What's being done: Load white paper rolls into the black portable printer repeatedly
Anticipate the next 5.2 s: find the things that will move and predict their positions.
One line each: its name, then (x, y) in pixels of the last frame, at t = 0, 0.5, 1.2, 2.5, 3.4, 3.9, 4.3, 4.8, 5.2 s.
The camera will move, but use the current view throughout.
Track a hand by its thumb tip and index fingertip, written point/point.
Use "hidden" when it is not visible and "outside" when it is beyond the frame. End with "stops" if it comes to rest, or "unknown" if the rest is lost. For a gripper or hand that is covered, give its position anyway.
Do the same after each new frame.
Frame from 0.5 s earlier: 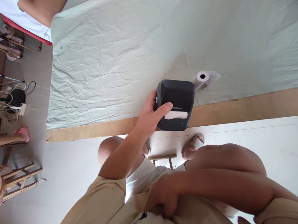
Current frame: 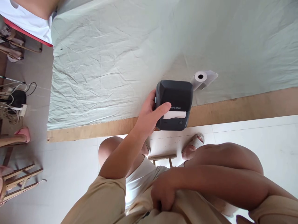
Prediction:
thin white paper roll with wide black core: hidden hidden hidden (177, 105) (234, 66) (236, 71) stops
thick white paper roll with small core: (199, 80) (199, 80) (199, 80) (199, 80) (199, 80) (202, 79) (228, 79) (183, 97) (175, 100)
left hand: (175, 102)/(167, 90) (176, 101)/(167, 90) (172, 96)/(168, 90) (168, 91)/(171, 94) stops

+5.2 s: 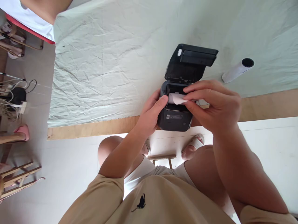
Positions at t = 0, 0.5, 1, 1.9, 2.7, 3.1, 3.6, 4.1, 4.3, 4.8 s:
thick white paper roll with small core: (178, 98) (180, 105) hidden hidden (182, 103) (204, 97) (218, 85) (208, 82) stops
left hand: (170, 88)/(172, 92) (184, 111)/(165, 81) (182, 110)/(168, 83) (156, 84)/(163, 98) (174, 90)/(178, 95) (171, 89)/(173, 95) (168, 89)/(173, 92) (168, 90)/(173, 93) (167, 89)/(171, 94) (172, 89)/(172, 93)
right hand: (184, 98)/(182, 105) (200, 97)/(210, 68) (185, 102)/(185, 80) (183, 107)/(184, 84) (187, 103)/(180, 99) (201, 95)/(198, 82) (196, 89)/(205, 83) (230, 76)/(243, 51) (224, 81)/(233, 56) (211, 89)/(235, 71)

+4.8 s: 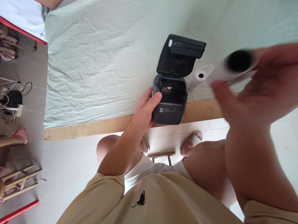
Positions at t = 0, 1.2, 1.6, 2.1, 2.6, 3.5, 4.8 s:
thin white paper roll with wide black core: hidden hidden hidden hidden (171, 99) hidden (230, 64)
left hand: (164, 86)/(166, 90) (165, 100)/(159, 81) (161, 85)/(164, 83) (150, 83)/(154, 96) (168, 91)/(167, 88) (162, 87)/(164, 87) (164, 88)/(164, 91)
right hand: (202, 84)/(223, 66) (178, 97)/(197, 107) (171, 98)/(197, 107) (172, 105)/(186, 97) (184, 90)/(180, 93) unknown

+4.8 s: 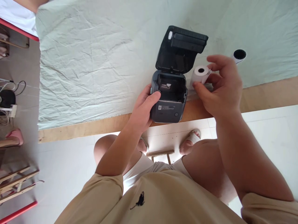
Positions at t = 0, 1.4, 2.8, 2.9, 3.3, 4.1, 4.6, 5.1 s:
black portable printer: (169, 92) (169, 96) (170, 94) (170, 94) (171, 95) (170, 98) (170, 97) (168, 96)
thick white paper roll with small core: (199, 76) (175, 84) (171, 98) (171, 98) (172, 100) hidden hidden hidden
left hand: (163, 86)/(162, 89) (162, 89)/(164, 84) (171, 103)/(160, 79) (170, 103)/(160, 78) (172, 107)/(161, 79) (168, 95)/(163, 83) (158, 83)/(164, 83) (154, 79)/(159, 88)
right hand: (191, 84)/(201, 61) (173, 90)/(177, 89) (175, 97)/(179, 93) (172, 101)/(177, 94) (182, 99)/(201, 62) (171, 99)/(176, 76) (172, 100)/(175, 76) (171, 106)/(179, 73)

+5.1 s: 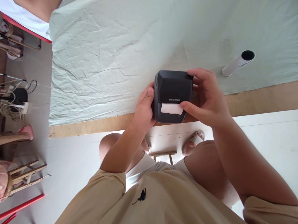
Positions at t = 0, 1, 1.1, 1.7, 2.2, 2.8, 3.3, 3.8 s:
thin white paper roll with wide black core: (238, 63) (238, 63) (238, 63) (238, 63) (236, 63) (222, 66) (181, 83) (174, 88)
thick white paper roll with small core: hidden (232, 55) (228, 58) (198, 72) (200, 70) stops
left hand: (160, 80)/(164, 88) (166, 82)/(169, 84) stops
right hand: (176, 106)/(185, 73) (212, 60)/(198, 61) (213, 53)/(209, 59) (188, 84)/(195, 64) (216, 79)/(230, 49) (210, 78)/(224, 46) (183, 88)/(181, 83) (183, 86)/(175, 93)

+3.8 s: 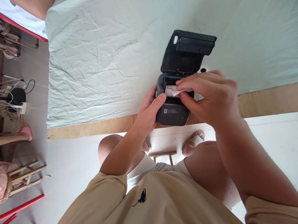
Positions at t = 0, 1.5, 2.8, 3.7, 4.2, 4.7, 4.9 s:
thin white paper roll with wide black core: (176, 91) hidden (178, 97) (246, 60) (242, 62) stops
thick white paper roll with small core: (203, 70) (203, 70) (203, 70) (203, 70) (201, 73) (208, 76) (212, 88)
left hand: (167, 87)/(170, 87) (180, 96)/(172, 88) (166, 85)/(170, 92) (164, 85)/(170, 90) (164, 85)/(169, 90) (164, 86)/(169, 90) (169, 88)/(171, 90)
right hand: (184, 88)/(176, 95) (178, 100)/(205, 105) (194, 81)/(203, 91) (223, 66)/(227, 59) (200, 81)/(198, 61) (198, 86)/(205, 60) (193, 96)/(207, 77)

